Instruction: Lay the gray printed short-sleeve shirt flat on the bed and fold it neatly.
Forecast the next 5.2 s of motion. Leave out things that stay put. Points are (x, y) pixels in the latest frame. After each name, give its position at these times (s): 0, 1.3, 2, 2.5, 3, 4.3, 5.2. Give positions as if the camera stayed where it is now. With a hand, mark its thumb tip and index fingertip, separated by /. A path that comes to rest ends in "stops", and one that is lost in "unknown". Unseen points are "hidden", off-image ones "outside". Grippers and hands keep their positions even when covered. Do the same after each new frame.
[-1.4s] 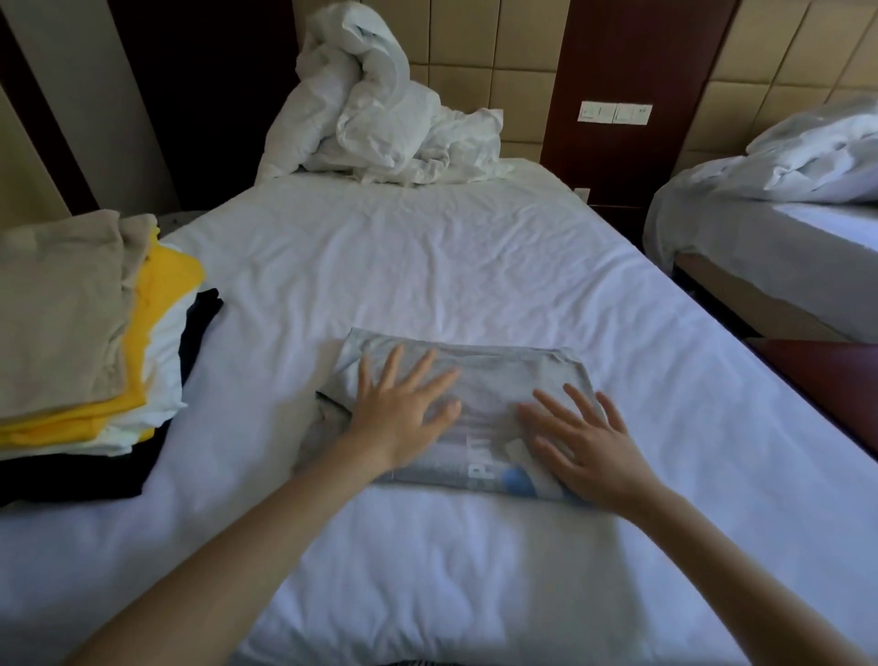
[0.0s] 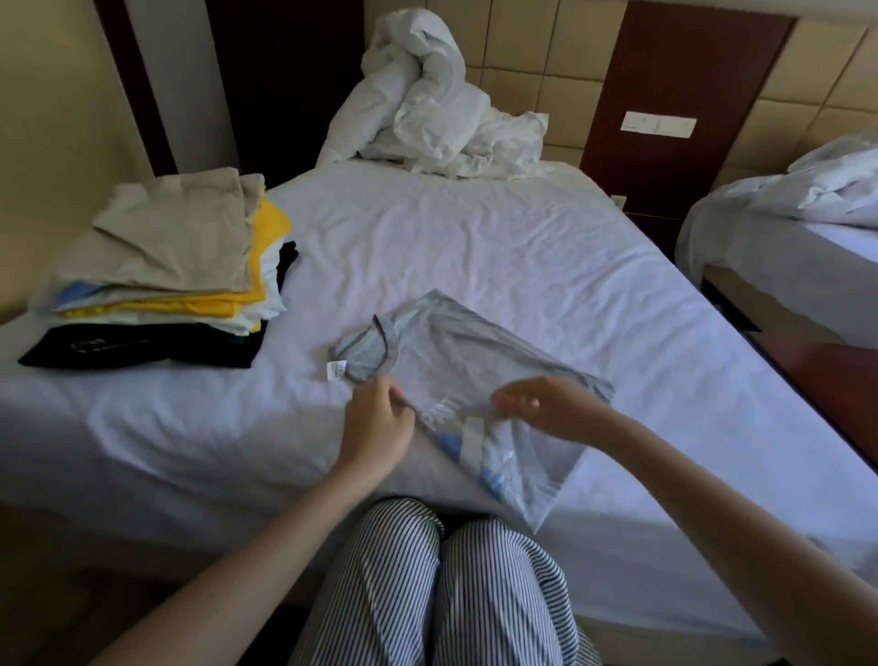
gray printed T-shirt: (473, 391) (478, 414) (283, 265) (184, 249) (188, 249) (205, 279) (199, 276)
stack of folded clothes: (171, 272) (171, 272) (171, 272) (171, 272) (171, 272) (171, 272) (219, 368)
left hand: (400, 404)/(400, 399) (416, 384)/(429, 337) (220, 190)/(226, 120) (141, 220)/(117, 200) (134, 233)/(129, 227) (231, 210)/(220, 197) (148, 226)/(158, 273)
right hand: (496, 400)/(487, 396) (494, 355)/(503, 333) (303, 194)/(328, 160) (198, 217)/(247, 196) (206, 258)/(243, 234) (198, 220)/(233, 211) (212, 189)/(238, 263)

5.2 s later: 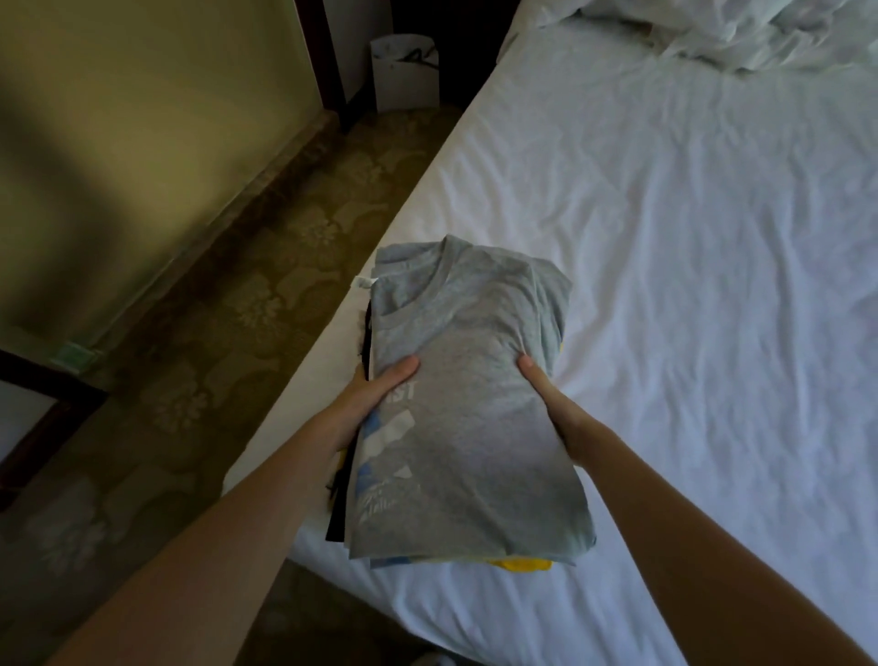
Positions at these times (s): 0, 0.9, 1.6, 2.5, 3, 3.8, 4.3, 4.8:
gray printed T-shirt: (466, 405) (512, 387) (502, 384) (497, 354) (39, 135) hidden hidden hidden
stack of folded clothes: (460, 460) (520, 422) (511, 410) (526, 383) hidden hidden hidden hidden
left hand: (420, 358)/(401, 355) (519, 334)/(492, 265) (435, 335)/(385, 337) (412, 279)/(399, 290) outside unknown
right hand: (523, 352)/(504, 377) (589, 393)/(694, 462) (581, 330)/(579, 340) (622, 291)/(590, 308) outside/(293, 28) unknown

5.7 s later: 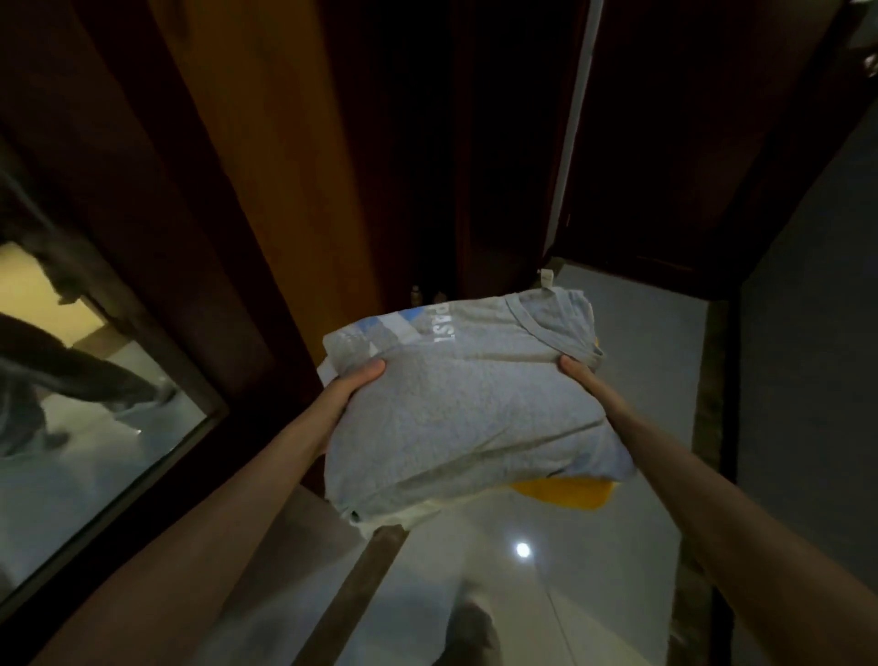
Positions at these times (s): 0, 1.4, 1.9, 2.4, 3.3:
gray printed T-shirt: (469, 405) hidden hidden (337, 369) (339, 362)
stack of folded clothes: (473, 460) hidden hidden (359, 386) (361, 379)

